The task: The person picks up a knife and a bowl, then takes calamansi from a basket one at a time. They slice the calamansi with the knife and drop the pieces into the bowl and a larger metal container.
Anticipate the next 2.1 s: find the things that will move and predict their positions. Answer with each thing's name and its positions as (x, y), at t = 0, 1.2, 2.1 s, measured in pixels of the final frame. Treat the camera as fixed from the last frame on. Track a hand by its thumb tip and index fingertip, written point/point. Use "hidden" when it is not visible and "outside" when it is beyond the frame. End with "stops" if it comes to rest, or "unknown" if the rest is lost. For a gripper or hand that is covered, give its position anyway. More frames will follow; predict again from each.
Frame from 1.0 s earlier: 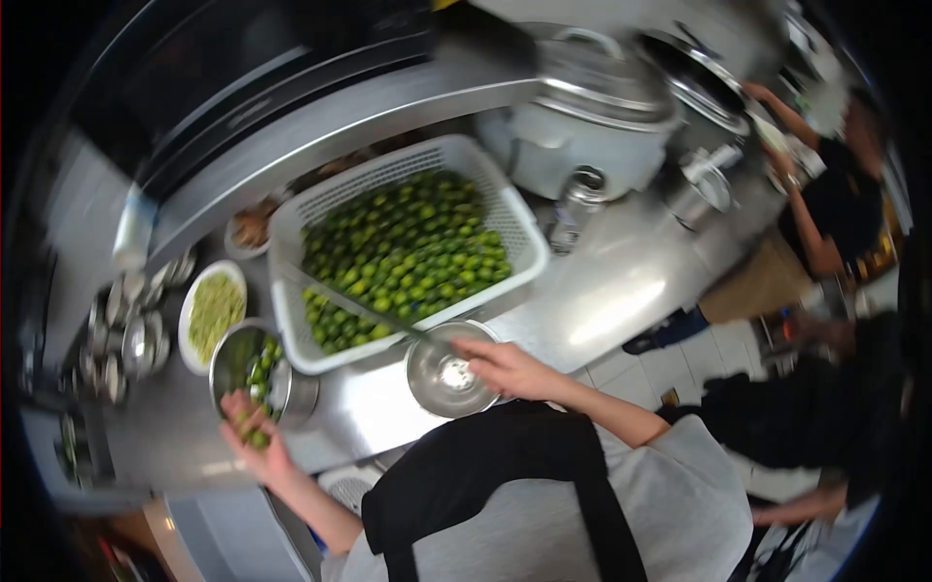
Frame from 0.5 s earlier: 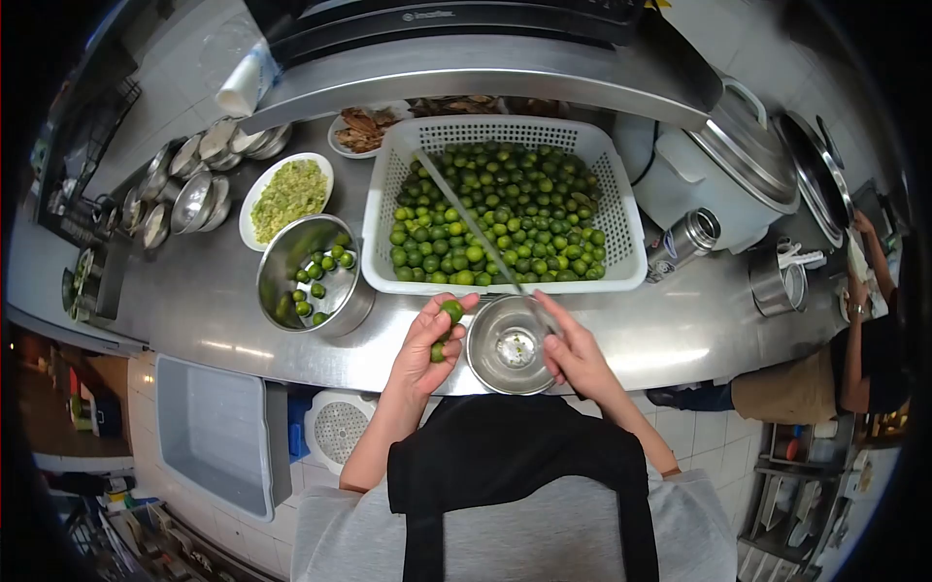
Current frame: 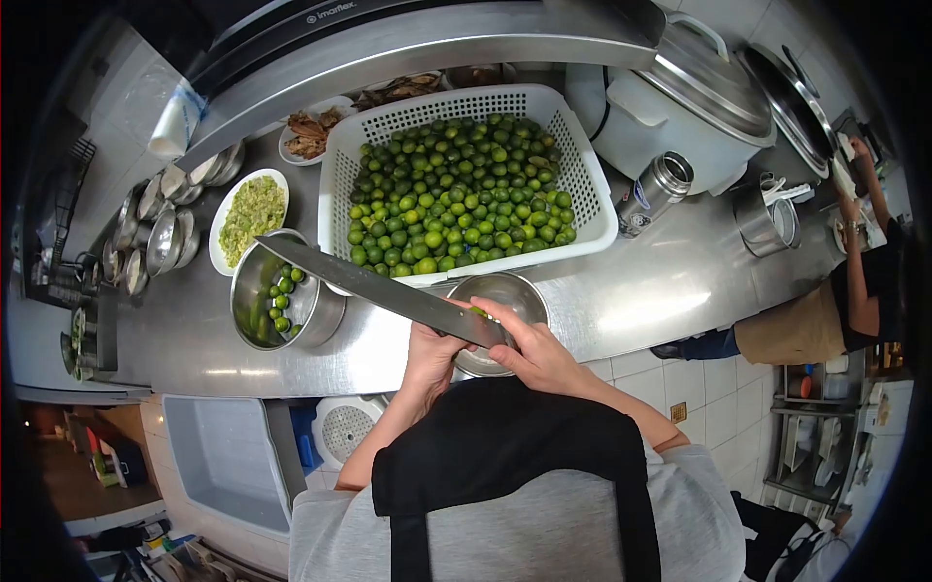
long kitchen knife: (393, 297) (433, 293) (398, 282)
handful of green calamansi: (472, 314) (455, 326) (461, 317)
left hand: (478, 321)/(469, 301) (473, 317)/(465, 301) (445, 310)/(460, 294)
right hand: (486, 347)/(483, 291) (512, 345)/(519, 289) (494, 342)/(485, 285)

